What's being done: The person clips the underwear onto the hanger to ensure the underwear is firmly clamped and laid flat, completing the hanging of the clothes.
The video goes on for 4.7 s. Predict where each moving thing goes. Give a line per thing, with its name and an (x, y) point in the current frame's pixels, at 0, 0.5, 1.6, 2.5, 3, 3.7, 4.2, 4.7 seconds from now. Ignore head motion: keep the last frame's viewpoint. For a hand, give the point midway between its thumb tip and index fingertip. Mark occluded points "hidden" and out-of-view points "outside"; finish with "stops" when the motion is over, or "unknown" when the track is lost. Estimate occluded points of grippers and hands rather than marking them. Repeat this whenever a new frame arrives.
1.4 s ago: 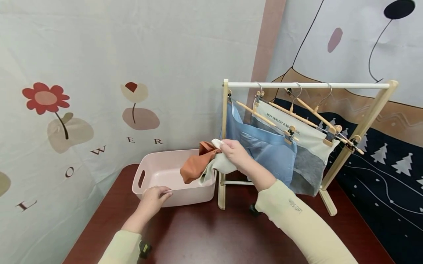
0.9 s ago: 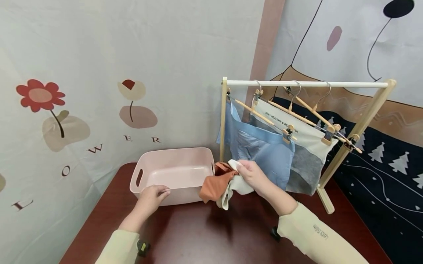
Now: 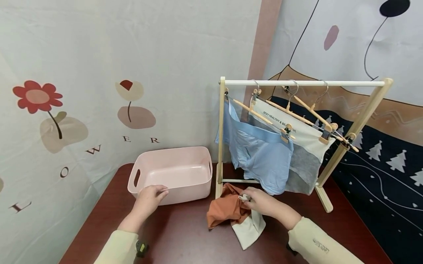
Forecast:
orange underwear with white waistband: (233, 211) (239, 210) (242, 207) (249, 222) stops
left hand: (162, 191) (166, 186) (225, 212) (233, 219) (234, 223) (216, 213) (217, 211) (206, 202)
right hand: (236, 200) (255, 198) (244, 227) (255, 210) (260, 223) (279, 212) (273, 211) (275, 195)

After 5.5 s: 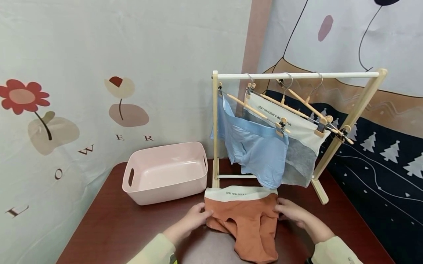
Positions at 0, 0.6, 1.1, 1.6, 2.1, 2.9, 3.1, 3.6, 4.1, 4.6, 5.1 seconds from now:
left hand: (207, 212) (202, 212) (205, 204) (202, 211) (227, 207) (226, 244) (227, 245) (228, 263) (228, 220) (230, 218) (223, 195)

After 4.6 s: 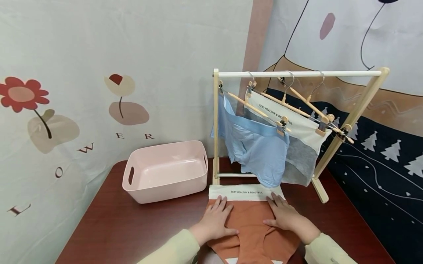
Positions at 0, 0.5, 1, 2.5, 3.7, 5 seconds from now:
wooden clip hanger: (309, 103) (309, 103) (309, 103) (309, 104) (311, 101) (339, 126)
left hand: (230, 217) (223, 194) (208, 150) (210, 135) stops
right hand: (259, 211) (264, 203) (272, 170) (320, 106) (322, 111) (356, 141)

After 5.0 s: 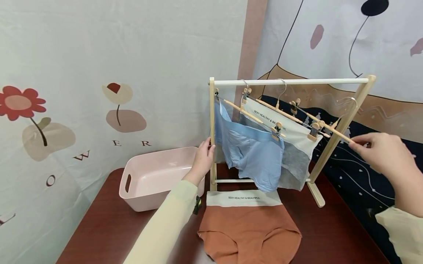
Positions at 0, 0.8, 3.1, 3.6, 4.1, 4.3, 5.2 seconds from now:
orange underwear with white waistband: (249, 227) (249, 227) (247, 226) (245, 227) (244, 227) (242, 227) (258, 222)
wooden clip hanger: (331, 130) (317, 183) hidden (243, 187) stops
left hand: (207, 141) (207, 141) (202, 201) stops
right hand: (347, 144) (327, 194) unknown

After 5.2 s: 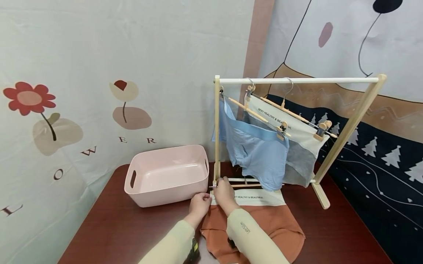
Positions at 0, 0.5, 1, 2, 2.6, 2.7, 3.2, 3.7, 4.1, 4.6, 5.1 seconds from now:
orange underwear with white waistband: (261, 221) (228, 226) (233, 226) (234, 225) (234, 225) (234, 225) (234, 226) (245, 227) (247, 227) (251, 226) (257, 229)
left hand: (205, 197) (207, 198) (210, 193) (208, 189) (208, 188) (208, 188) (206, 189) (205, 193) (205, 197) (231, 197) (251, 192)
right hand: (209, 185) (211, 183) (213, 175) (213, 178) (212, 179) (211, 179) (208, 180) (218, 190) (253, 209) (268, 205) (267, 205)

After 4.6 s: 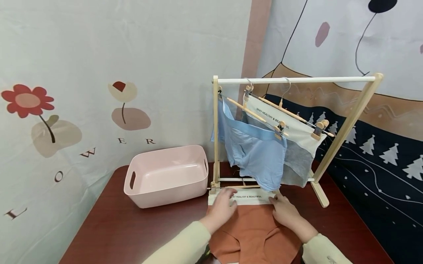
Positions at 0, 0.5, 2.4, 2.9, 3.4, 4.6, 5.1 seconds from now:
orange underwear with white waistband: (251, 226) (257, 228) (260, 232) stops
wooden clip hanger: (244, 187) (238, 187) (240, 196) (239, 194) stops
left hand: (230, 196) (250, 191) (264, 198) (270, 189) (269, 189) stops
right hand: (267, 204) (267, 204) (266, 207) (272, 193) (270, 191) (274, 199) (274, 196)

